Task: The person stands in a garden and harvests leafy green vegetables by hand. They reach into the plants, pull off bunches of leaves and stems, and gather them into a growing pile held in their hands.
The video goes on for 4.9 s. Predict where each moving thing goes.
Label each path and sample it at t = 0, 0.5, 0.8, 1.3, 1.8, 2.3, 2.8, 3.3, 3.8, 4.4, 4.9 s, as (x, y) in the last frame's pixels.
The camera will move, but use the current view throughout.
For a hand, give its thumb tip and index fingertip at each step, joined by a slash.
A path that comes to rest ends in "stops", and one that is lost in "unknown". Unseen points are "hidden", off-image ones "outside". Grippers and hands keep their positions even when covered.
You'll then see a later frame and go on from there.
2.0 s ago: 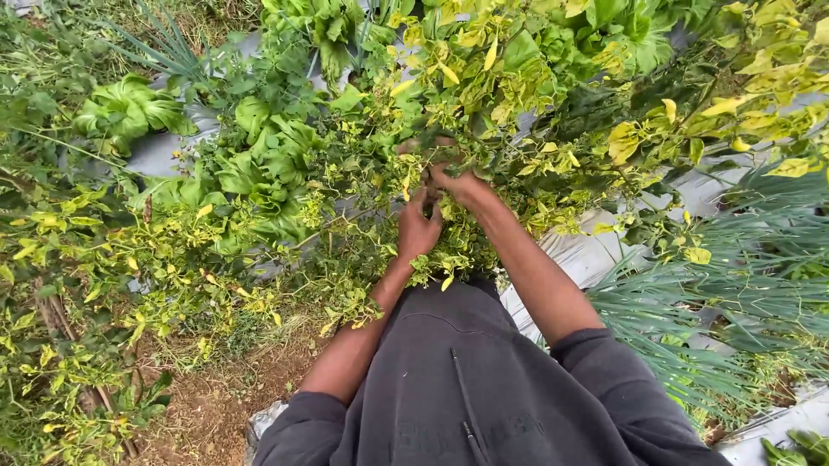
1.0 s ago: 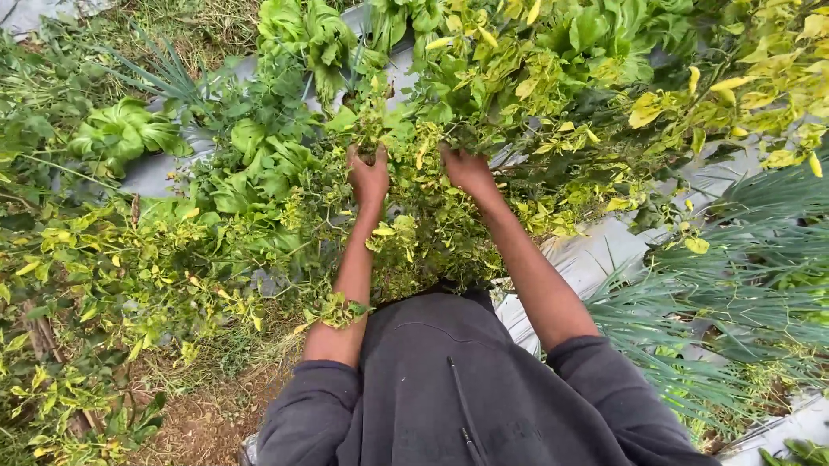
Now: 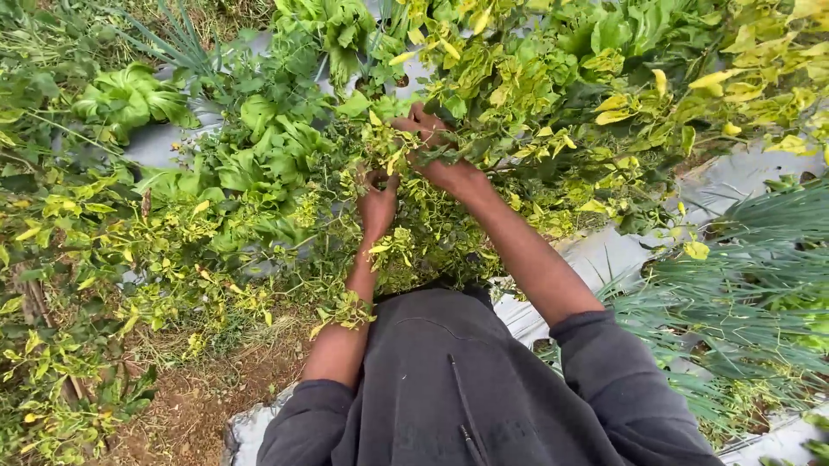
handful of small chili peppers: hidden hidden hidden (443, 189) (417, 208) (410, 204) (409, 200) (408, 200) (398, 194) (399, 203) (471, 238)
left hand: (390, 183)/(387, 176) (397, 184)/(387, 178) (397, 183)/(370, 164) (398, 182)/(366, 169) (397, 184)/(378, 178) (397, 188)/(381, 179) (398, 204)/(365, 175) (397, 204)/(363, 174) (389, 195)/(368, 174) (390, 198)/(366, 179) (392, 208)/(381, 182)
right hand: (426, 133)/(414, 134) (451, 149)/(430, 143) (467, 170)/(450, 158) (450, 170)/(438, 175) (406, 174)/(405, 191) (417, 180)/(402, 181) (409, 174)/(400, 176) (412, 181)/(399, 180) (389, 165)/(386, 177) (393, 178)/(384, 176) (464, 214)/(462, 209)

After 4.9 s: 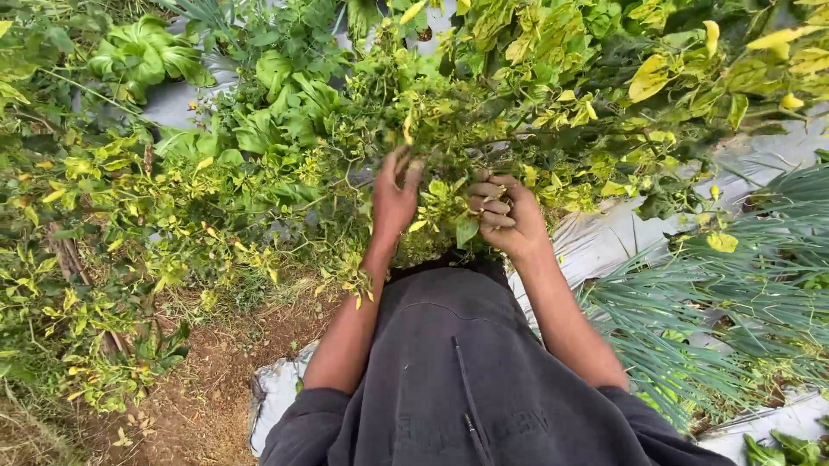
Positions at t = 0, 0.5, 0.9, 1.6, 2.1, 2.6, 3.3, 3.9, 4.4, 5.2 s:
handful of small chili peppers: (496, 208) (491, 273) (470, 311) (410, 357) (374, 336) hidden hidden hidden hidden hidden
left hand: (413, 175)/(402, 147) (486, 268)/(493, 262) (481, 317)/(483, 311) (397, 349)/(400, 335) (362, 343)/(366, 336) (366, 339)/(372, 334) (387, 281)/(394, 279) (384, 266)/(388, 264) (415, 231)/(413, 217) (416, 234)/(400, 231)
right hand: (490, 182)/(488, 177) (500, 249)/(500, 244) (466, 280)/(460, 279) (412, 337)/(407, 338) (382, 310)/(378, 316) (368, 303)/(362, 311) (433, 209)/(431, 207) (397, 222)/(399, 228) (415, 223)/(416, 223) (412, 236)/(410, 240)

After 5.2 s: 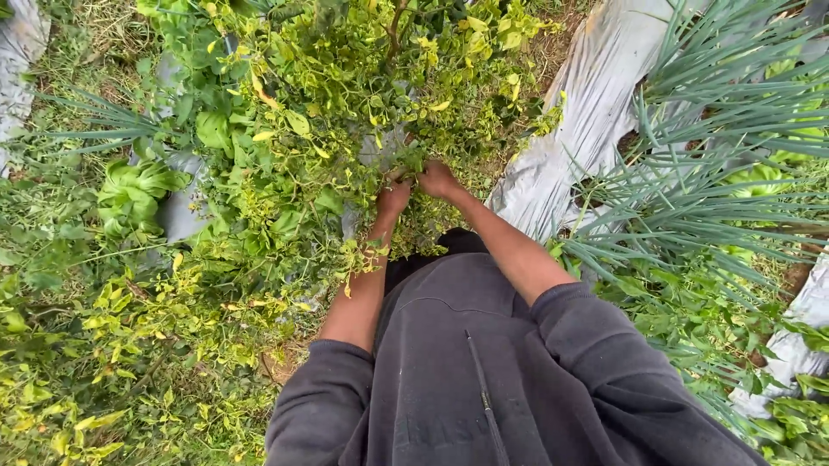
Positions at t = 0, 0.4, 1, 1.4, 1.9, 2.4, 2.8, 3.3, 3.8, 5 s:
left hand: (416, 174)/(404, 182) (421, 168)/(404, 172) (414, 170)/(396, 173) (422, 161)/(399, 164) (423, 156)/(408, 163) (428, 152)/(424, 156) (431, 157)/(417, 160) (435, 162)/(420, 159) (425, 190)/(418, 183) (428, 194)/(428, 185)
right hand: (417, 179)/(419, 183) (429, 168)/(429, 165) (466, 159)/(455, 150) (420, 173)/(435, 163) (431, 161)/(448, 156) (426, 170)/(429, 169) (431, 171)/(430, 174) (434, 177)/(431, 179) (462, 150)/(449, 148) (453, 84)/(467, 78)

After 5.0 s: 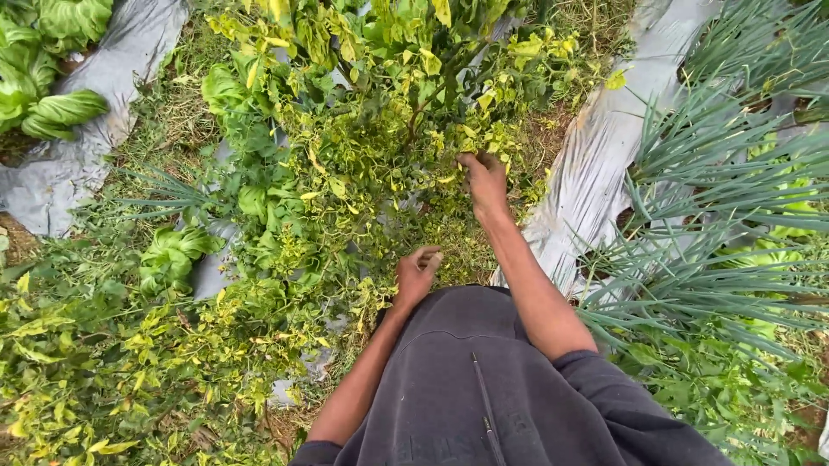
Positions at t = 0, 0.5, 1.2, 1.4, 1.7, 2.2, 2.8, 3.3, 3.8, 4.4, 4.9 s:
handful of small chili peppers: hidden (478, 192) hidden hidden hidden hidden hidden hidden hidden (366, 290) (366, 294)
left hand: (439, 254)/(439, 247) (442, 257)/(441, 249) (351, 334)/(349, 334) (322, 348)/(326, 366) (277, 344)/(274, 333) (322, 328)/(319, 325) (323, 319)/(314, 315) (346, 327)/(313, 292) (341, 330)/(341, 331) (326, 322)/(325, 325) (343, 313)/(321, 303)
right hand: (457, 159)/(470, 156) (479, 173)/(475, 161) (380, 331)/(389, 328) (300, 356)/(303, 354) (297, 322)/(304, 310) (314, 305)/(300, 302) (296, 297)/(286, 293) (305, 311)/(308, 307) (313, 297)/(324, 293) (346, 271)/(338, 261) (333, 316)/(336, 306)

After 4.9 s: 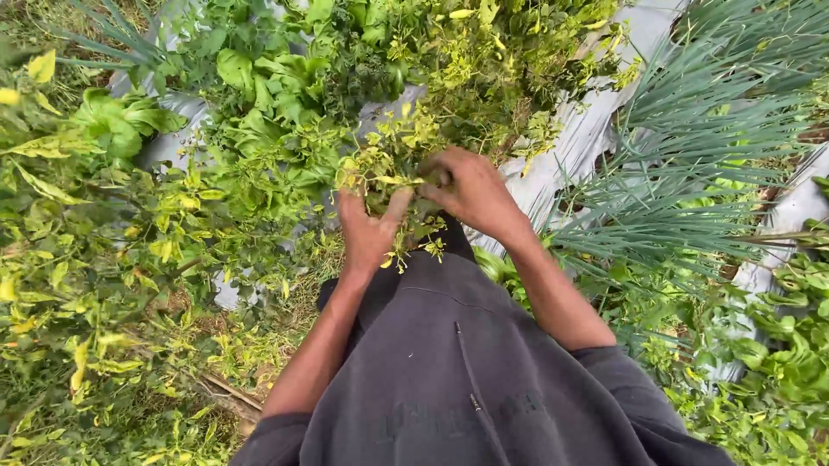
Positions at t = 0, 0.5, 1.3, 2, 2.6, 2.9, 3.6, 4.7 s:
handful of small chili peppers: (465, 166) (453, 174) (451, 190) (476, 185) (445, 230) (445, 219) (449, 233) (446, 223)
left hand: (403, 196)/(364, 189) (381, 187)/(339, 181) (394, 190)/(343, 192) (370, 184)/(338, 181) (373, 194)/(344, 193) (372, 195)/(339, 195) (360, 193)/(344, 196) (372, 188)/(336, 181)
right hand: (421, 187)/(422, 179) (430, 181)/(429, 174) (426, 207)/(426, 202) (466, 168)/(451, 152) (446, 193)/(446, 203) (448, 183)/(448, 192) (444, 200)/(447, 206) (442, 199)/(452, 205)

